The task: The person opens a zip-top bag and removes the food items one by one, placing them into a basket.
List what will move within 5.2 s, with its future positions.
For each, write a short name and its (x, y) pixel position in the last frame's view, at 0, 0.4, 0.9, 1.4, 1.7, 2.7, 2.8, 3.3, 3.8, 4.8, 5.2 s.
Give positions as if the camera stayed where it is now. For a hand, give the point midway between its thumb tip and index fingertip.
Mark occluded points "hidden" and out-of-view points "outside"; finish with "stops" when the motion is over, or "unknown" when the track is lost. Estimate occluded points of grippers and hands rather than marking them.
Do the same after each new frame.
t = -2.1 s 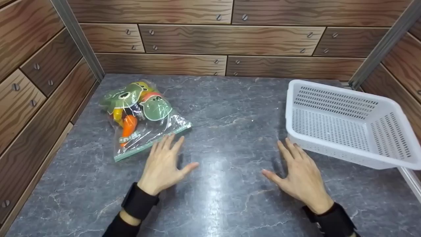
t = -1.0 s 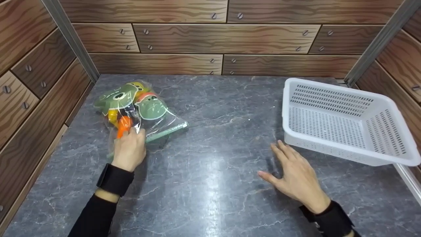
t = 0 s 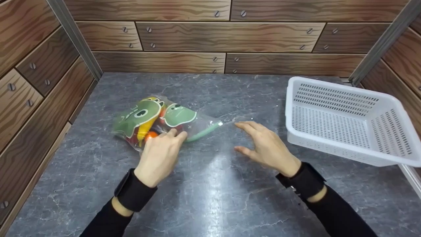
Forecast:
clear zip-top bag with green print: (159, 122) (181, 134) (190, 138) (217, 137) (228, 137) (204, 134) (205, 134) (218, 131) (228, 139) (224, 140) (221, 139)
orange carrot: (151, 136) (166, 142) (185, 150) (207, 159) (205, 146) (173, 163) (173, 165) (192, 161) (210, 157) (207, 158) (206, 158)
red apple: (164, 115) (183, 128) (192, 135) (220, 137) (238, 144) hidden hidden (237, 154) (239, 149) stops
yellow banana: (145, 128) (162, 142) (177, 140) (205, 130) (214, 123) (204, 135) (204, 134) (209, 131) (214, 127) stops
left hand: (185, 143) (207, 153) (215, 154) (215, 152) (204, 129) (266, 143) (266, 143) (247, 142) (221, 147) (195, 147) (196, 149)
right hand: (240, 139) (242, 137) (253, 138) (278, 136) (278, 143) (269, 144) (270, 144) (277, 138) (287, 131) (267, 145) (247, 144)

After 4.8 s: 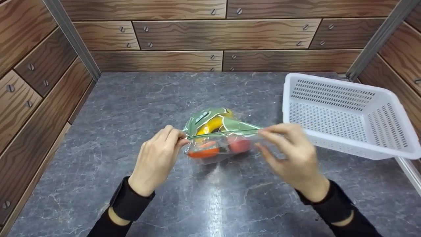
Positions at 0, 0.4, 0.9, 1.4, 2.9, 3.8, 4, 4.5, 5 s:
clear zip-top bag with green print: (220, 135) (218, 135) (224, 136) (230, 139) (232, 140) (232, 148) (233, 148) stops
orange carrot: (205, 153) (204, 153) (203, 160) (210, 153) hidden (248, 137) (265, 128) (338, 92) (328, 96)
left hand: (193, 143) (194, 145) (233, 143) (226, 132) (226, 127) (222, 126) stops
right hand: (263, 139) (244, 140) (243, 144) (258, 166) unknown

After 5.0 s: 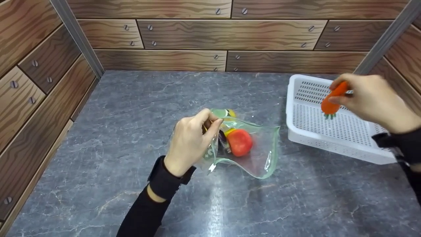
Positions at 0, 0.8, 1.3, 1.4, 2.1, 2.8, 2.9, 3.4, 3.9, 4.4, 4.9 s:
clear zip-top bag with green print: (237, 146) (237, 146) (237, 146) (238, 146) (238, 145) (229, 144) (230, 144) (231, 138) (230, 137) (226, 141) (225, 140)
orange carrot: (334, 99) (321, 117) (315, 126) (315, 129) (324, 129) stops
red apple: (239, 142) (239, 142) (239, 142) (239, 142) (239, 142) (239, 142) (239, 142) (234, 148) (234, 150) (232, 145) (246, 141)

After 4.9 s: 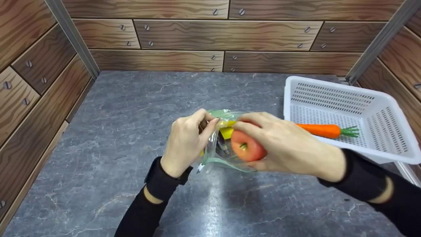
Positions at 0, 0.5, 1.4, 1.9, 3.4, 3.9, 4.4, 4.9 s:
clear zip-top bag with green print: (224, 142) (235, 143) (237, 142) (237, 142) (237, 142) (225, 144) (226, 137) (227, 138)
red apple: (248, 145) (282, 124) (306, 100) (303, 103) stops
right hand: (246, 150) (277, 132) (302, 107) (298, 108) (302, 92) (240, 148) (220, 141) (220, 139)

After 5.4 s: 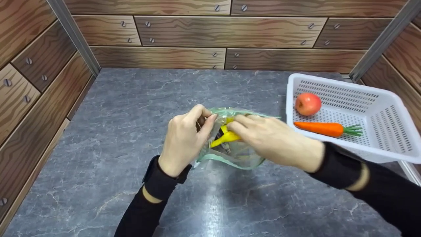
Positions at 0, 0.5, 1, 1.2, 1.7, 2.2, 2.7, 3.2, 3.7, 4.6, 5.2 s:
yellow banana: (230, 136) (291, 108) (326, 92) (337, 87) (317, 110) (315, 115) (319, 117) (318, 121) stops
dark purple eggplant: (220, 137) (220, 137) (220, 137) (220, 137) (220, 137) (220, 137) (220, 137) (220, 137) (220, 137) (224, 132) (227, 129)
right hand: (242, 137) (290, 120) unknown

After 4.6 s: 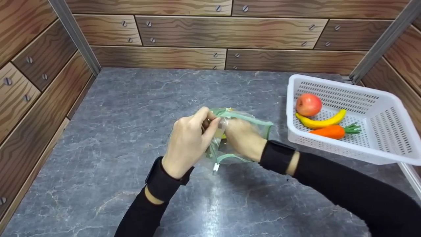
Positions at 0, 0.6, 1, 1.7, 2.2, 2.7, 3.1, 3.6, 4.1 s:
clear zip-top bag with green print: (227, 137) (228, 138) (234, 139) (234, 134) (235, 136) stops
dark purple eggplant: (225, 133) (228, 129) (245, 127) (318, 107) (368, 107) (363, 119) (360, 125) (337, 112) (343, 123)

